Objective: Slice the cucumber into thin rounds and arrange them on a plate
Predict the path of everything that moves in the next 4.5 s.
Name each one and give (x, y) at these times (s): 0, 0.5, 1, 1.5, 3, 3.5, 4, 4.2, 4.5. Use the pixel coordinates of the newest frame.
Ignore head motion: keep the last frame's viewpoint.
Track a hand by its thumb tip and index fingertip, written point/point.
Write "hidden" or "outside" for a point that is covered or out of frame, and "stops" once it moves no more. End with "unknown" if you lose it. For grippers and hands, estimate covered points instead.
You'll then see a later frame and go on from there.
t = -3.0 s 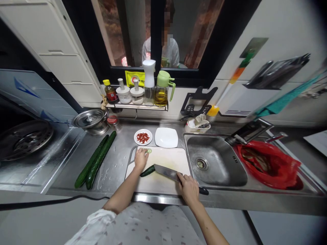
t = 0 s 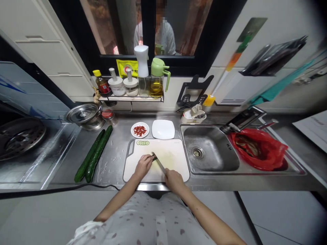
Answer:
kitchen knife with black handle: (162, 167) (159, 164) (159, 165) (159, 164) (158, 163) (160, 166) (159, 165) (158, 163) (158, 162)
right hand: (167, 175)/(166, 174) (165, 170)/(163, 169) (165, 171)/(163, 171) (164, 170)/(162, 170) (163, 169)/(162, 169) (165, 173)/(163, 172) (165, 173)/(163, 171) (164, 170)/(162, 169) (163, 168)/(161, 168)

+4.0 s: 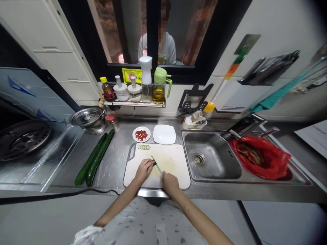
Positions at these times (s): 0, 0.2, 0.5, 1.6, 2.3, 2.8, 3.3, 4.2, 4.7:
kitchen knife with black handle: (160, 170) (159, 168) (159, 167) (159, 168) (160, 169) (164, 170) (166, 168) (170, 169) (170, 168)
thin cucumber slice: hidden hidden hidden hidden hidden hidden (155, 162) (156, 162) (149, 150)
left hand: (152, 165)/(156, 162) (152, 164)/(156, 162) (152, 165)/(156, 162) (152, 165)/(156, 162) (152, 165)/(155, 162) (151, 163)/(154, 162) (145, 158)/(147, 155) (155, 161)/(155, 159) (148, 149)/(148, 148)
right hand: (166, 178)/(164, 177) (164, 175)/(162, 174) (163, 174)/(162, 173) (165, 175)/(162, 174) (165, 175)/(163, 174) (172, 177)/(169, 176) (174, 172)/(170, 168) (177, 173)/(173, 166) (177, 173)/(174, 166)

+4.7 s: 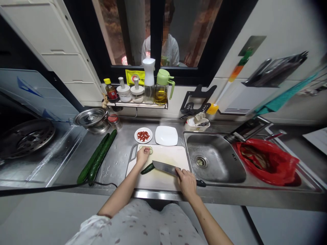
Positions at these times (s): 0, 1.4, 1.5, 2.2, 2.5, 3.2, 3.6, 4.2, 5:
kitchen knife with black handle: (171, 170) (171, 169) (171, 167) (166, 162) (161, 164) (160, 167) (162, 171) stops
left hand: (150, 150)/(150, 149) (149, 149)/(149, 146) (147, 151)/(148, 148) (152, 164)/(154, 162) stops
right hand: (179, 175)/(176, 168) (179, 175)/(175, 168) (179, 174)/(175, 168) (168, 167)/(169, 168) (166, 171)/(166, 170) (164, 173)/(164, 173) (168, 180)/(167, 179) (166, 176)/(164, 175) (167, 179)/(165, 178)

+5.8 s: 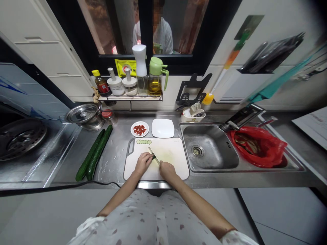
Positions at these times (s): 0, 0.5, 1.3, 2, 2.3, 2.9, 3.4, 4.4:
kitchen knife with black handle: (157, 160) (159, 163) (155, 158) (159, 163) (157, 160) (155, 157) (159, 163) (164, 164)
right hand: (162, 166)/(161, 165) (163, 169)/(162, 169) (160, 163)/(159, 162) (165, 170)/(163, 169) (162, 165)/(161, 165) (160, 162)/(159, 162) (165, 170)/(163, 169) (172, 172)/(170, 172)

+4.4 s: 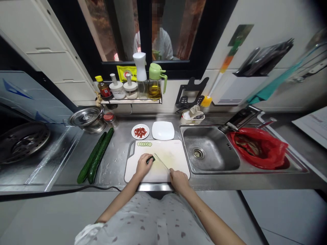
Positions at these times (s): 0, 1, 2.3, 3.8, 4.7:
kitchen knife with black handle: (165, 165) (165, 165) (168, 167) (164, 156) (157, 160)
thin cucumber slice: hidden (151, 160) (152, 144) stops
left hand: (151, 159)/(153, 156) (151, 159)/(151, 159) (151, 144)/(150, 143) (151, 160)/(153, 157) (152, 160)/(154, 158)
right hand: (172, 174)/(171, 173) (170, 167)/(167, 163) (176, 172)/(173, 165) (167, 163)/(168, 164) (162, 166)/(162, 165)

